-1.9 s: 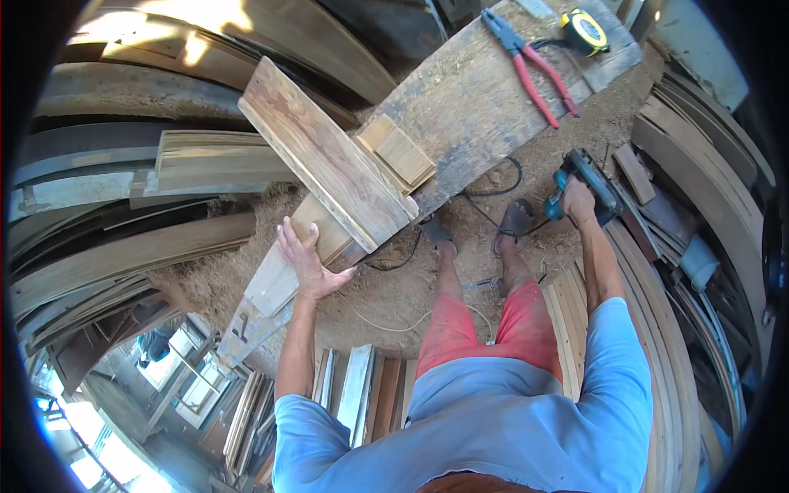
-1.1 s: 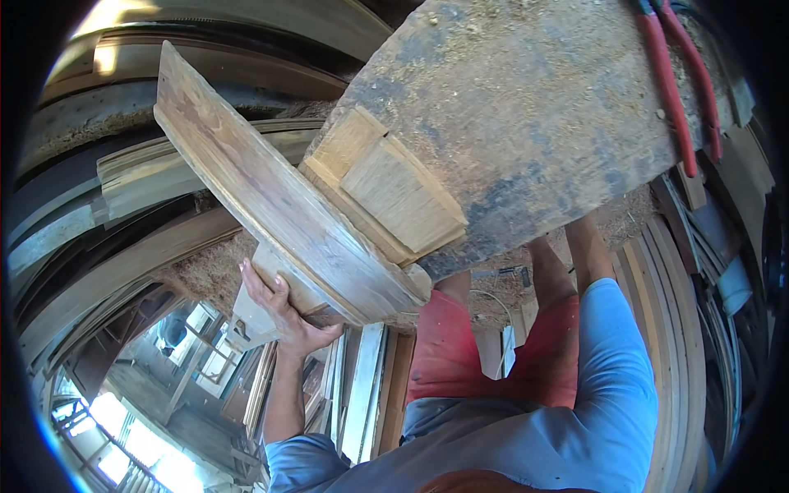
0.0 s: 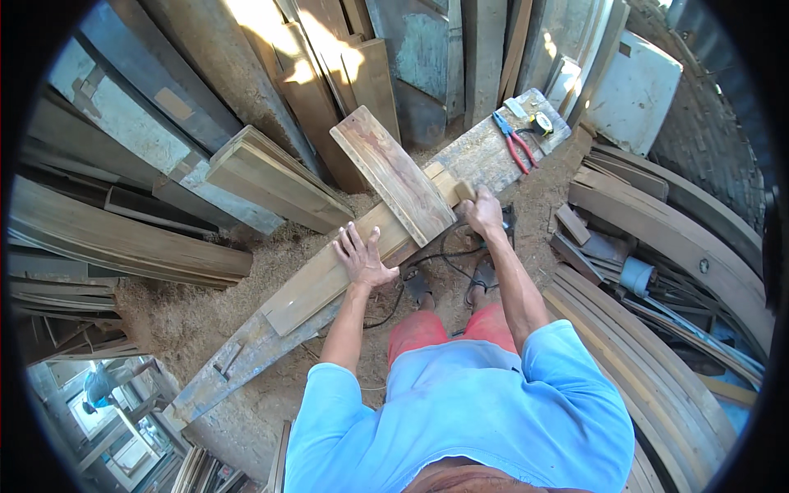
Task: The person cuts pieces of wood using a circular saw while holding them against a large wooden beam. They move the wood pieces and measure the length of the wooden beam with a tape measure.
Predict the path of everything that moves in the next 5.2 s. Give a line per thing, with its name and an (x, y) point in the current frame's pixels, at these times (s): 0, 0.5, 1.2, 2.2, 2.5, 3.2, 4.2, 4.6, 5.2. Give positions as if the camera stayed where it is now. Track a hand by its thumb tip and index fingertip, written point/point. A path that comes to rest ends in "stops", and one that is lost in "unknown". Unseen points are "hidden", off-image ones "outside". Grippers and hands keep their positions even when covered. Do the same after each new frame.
wooden T-shaped saw guide: (392, 175) (392, 175) (392, 175) (504, 193) (578, 211) (579, 256) (548, 265) (567, 236) (456, 200)
light wooden plank with tenon end: (348, 261) (348, 261) (348, 261) (348, 261) (354, 249) (377, 247) (364, 247) (362, 247) (358, 250)
small wooden offcut: (464, 191) (576, 234) hidden hidden hidden hidden hidden hidden hidden
left hand: (394, 270)/(375, 226) (399, 268)/(404, 233) (409, 277)/(399, 260) (450, 316)/(443, 280) (383, 273)/(363, 232) (351, 287)/(353, 239) (373, 260)/(360, 224) (366, 274)/(363, 225) (373, 266)/(366, 231)
right hand: (465, 202)/(474, 189) (587, 234)/(584, 228) (301, 387)/(279, 364) (470, 284)/(465, 273) (534, 293)/(532, 281) (555, 280)/(557, 271) (524, 281)/(526, 274) (515, 299)/(517, 285) (481, 249)/(467, 251)

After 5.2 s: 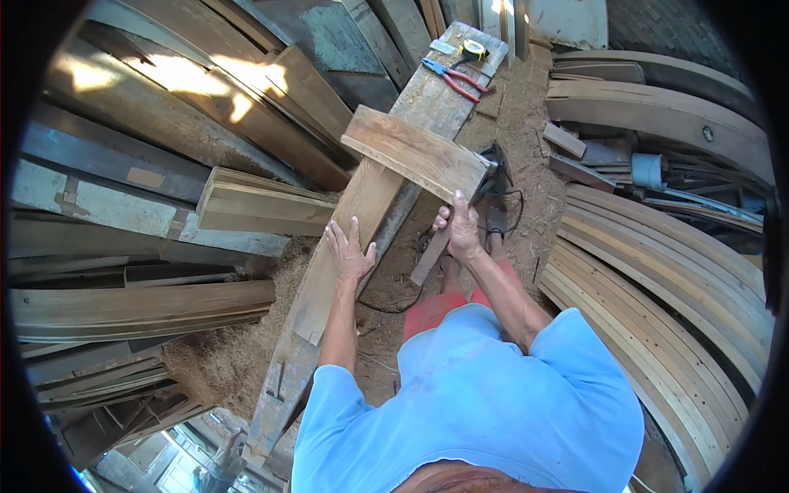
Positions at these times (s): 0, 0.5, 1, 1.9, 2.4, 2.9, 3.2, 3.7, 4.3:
teal circular saw: (494, 170) (494, 170) (494, 170) (494, 170) (494, 170) (494, 170) (494, 170) (504, 175) (518, 183)
wooden T-shaped saw guide: (414, 153) (358, 166) (352, 161) stops
left hand: (373, 246)/(353, 216) (395, 256)/(370, 215) (388, 245)/(387, 212) (390, 243)/(389, 211) (387, 246)/(388, 213) (380, 255)/(384, 222) (380, 264)/(386, 232) (386, 259)/(385, 232) (383, 258)/(387, 223)
right hand: (458, 191)/(448, 198) (397, 206)/(401, 211) (398, 194)/(397, 205) (399, 191)/(402, 206) (464, 206)/(465, 219) (478, 223)/(482, 221) (480, 221)/(477, 213) (482, 196)/(479, 192) (523, 188)/(522, 181)

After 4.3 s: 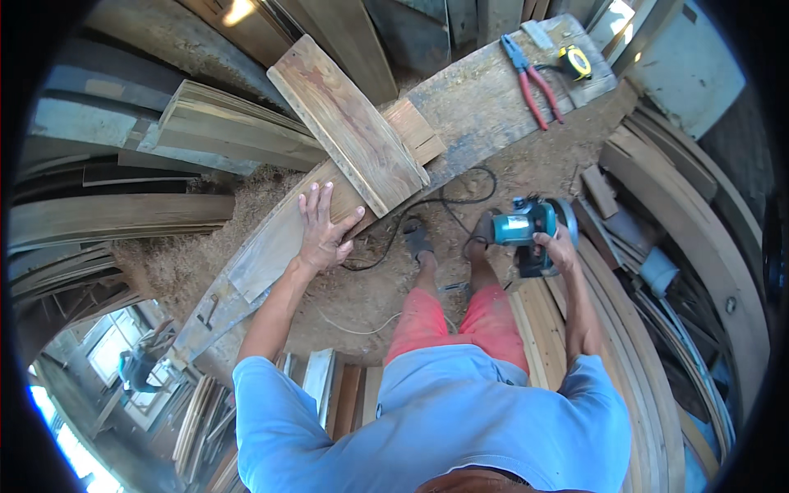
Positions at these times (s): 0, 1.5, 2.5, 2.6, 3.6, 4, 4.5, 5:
teal circular saw: (533, 230) (444, 259) (393, 245) (390, 245) (368, 224) (368, 215) (452, 258) (476, 239)
left hand: (346, 242)/(363, 211) (362, 231)/(369, 194) (363, 233)/(339, 182) (364, 233)/(339, 182) (364, 233)/(338, 183) (364, 233)/(337, 182) (359, 236)/(335, 185) (357, 236)/(332, 186)
right hand: (534, 235)/(537, 225) (452, 278)/(461, 252) (420, 262)/(422, 240) (415, 263)/(421, 243) (392, 246)/(392, 224) (390, 236)/(389, 212) (478, 284)/(481, 256) (489, 266)/(492, 242)

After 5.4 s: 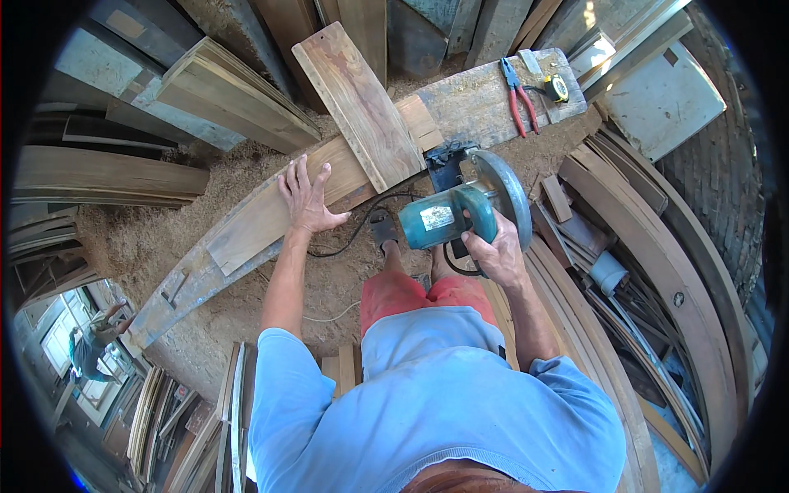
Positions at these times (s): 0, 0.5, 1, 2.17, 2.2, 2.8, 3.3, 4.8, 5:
teal circular saw: (466, 206) (466, 207) (467, 207) (469, 211) (469, 210) (419, 199) (399, 189) (375, 152) (372, 150)
right hand: (467, 237)/(468, 219) (467, 240)/(468, 221) (468, 239)/(468, 221) (471, 246)/(472, 225) (469, 246)/(471, 225) (421, 232)/(421, 215) (402, 227)/(398, 206) (376, 179)/(377, 165) (373, 173)/(375, 160)

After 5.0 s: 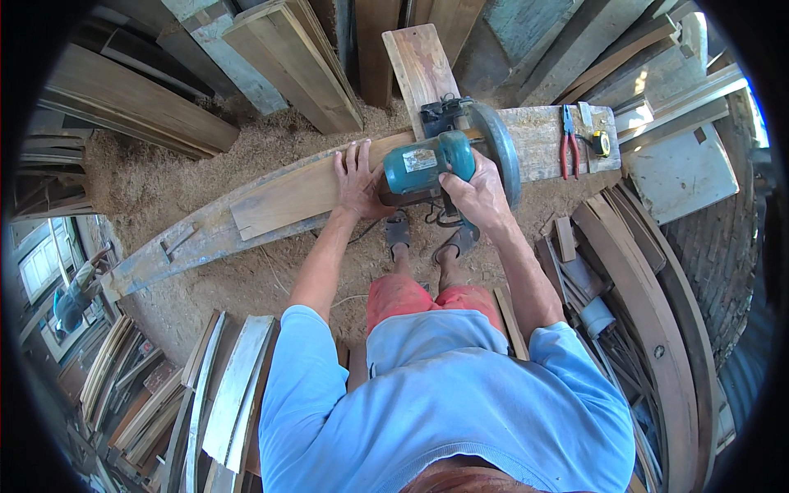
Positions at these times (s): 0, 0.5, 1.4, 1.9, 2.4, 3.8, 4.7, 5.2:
teal circular saw: (449, 155) (445, 145) (448, 127) (501, 143) (565, 272) (475, 238) (502, 206) (502, 206)
small wooden offcut: hidden hidden hidden hidden (485, 139) (485, 139) (485, 139) (523, 180)
left hand: (389, 210)/(390, 155) (390, 210)/(388, 159) (387, 212)/(389, 158) (384, 208)/(385, 154) (376, 204)/(379, 152) (368, 220)/(377, 158) (374, 208)/(379, 155) (386, 204)/(386, 149)
right hand: (446, 177)/(447, 165) (443, 167)/(443, 157) (435, 143)/(441, 136) (482, 160)/(483, 138) (549, 277)/(550, 267) (485, 219)/(486, 212) (491, 177)/(499, 176) (512, 181)/(517, 184)

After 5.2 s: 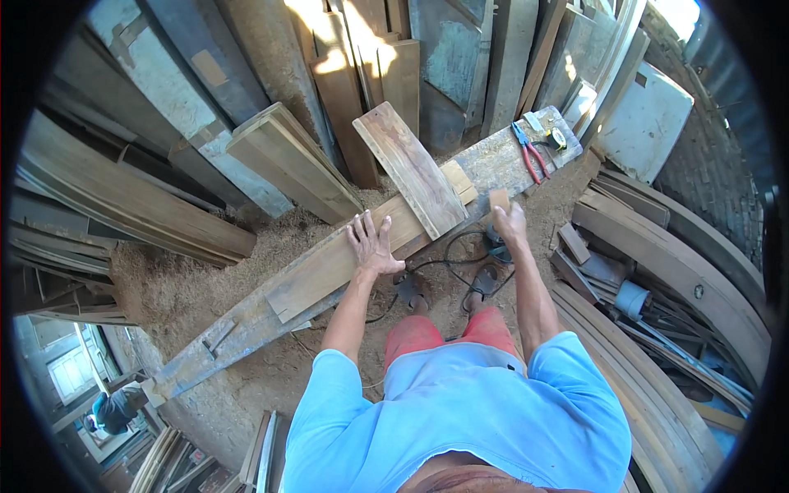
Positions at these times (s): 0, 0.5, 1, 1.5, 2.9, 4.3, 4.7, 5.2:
wooden T-shaped saw guide: (409, 170) (409, 170) (409, 170) (409, 170) (472, 154) (470, 205) stops
light wooden plank with tenon end: (360, 246) (360, 246) (360, 246) (360, 246) (380, 235) (208, 430) (215, 406) (195, 391)
small wooden offcut: (499, 201) (538, 187) hidden hidden hidden hidden hidden hidden
left hand: (395, 267)/(379, 220) (406, 261)/(409, 239) (413, 264)/(411, 234) (414, 260)/(416, 235) (371, 310)/(355, 240) (183, 478)/(148, 448) (183, 456)/(172, 433) (142, 434)/(140, 397)
right hand: (491, 207)/(498, 208) (535, 190)/(536, 189) (197, 355)/(190, 326) (422, 264)/(432, 270) (478, 214)/(473, 221) (247, 427)/(219, 380) (259, 395)/(234, 359) (259, 385)/(221, 360)

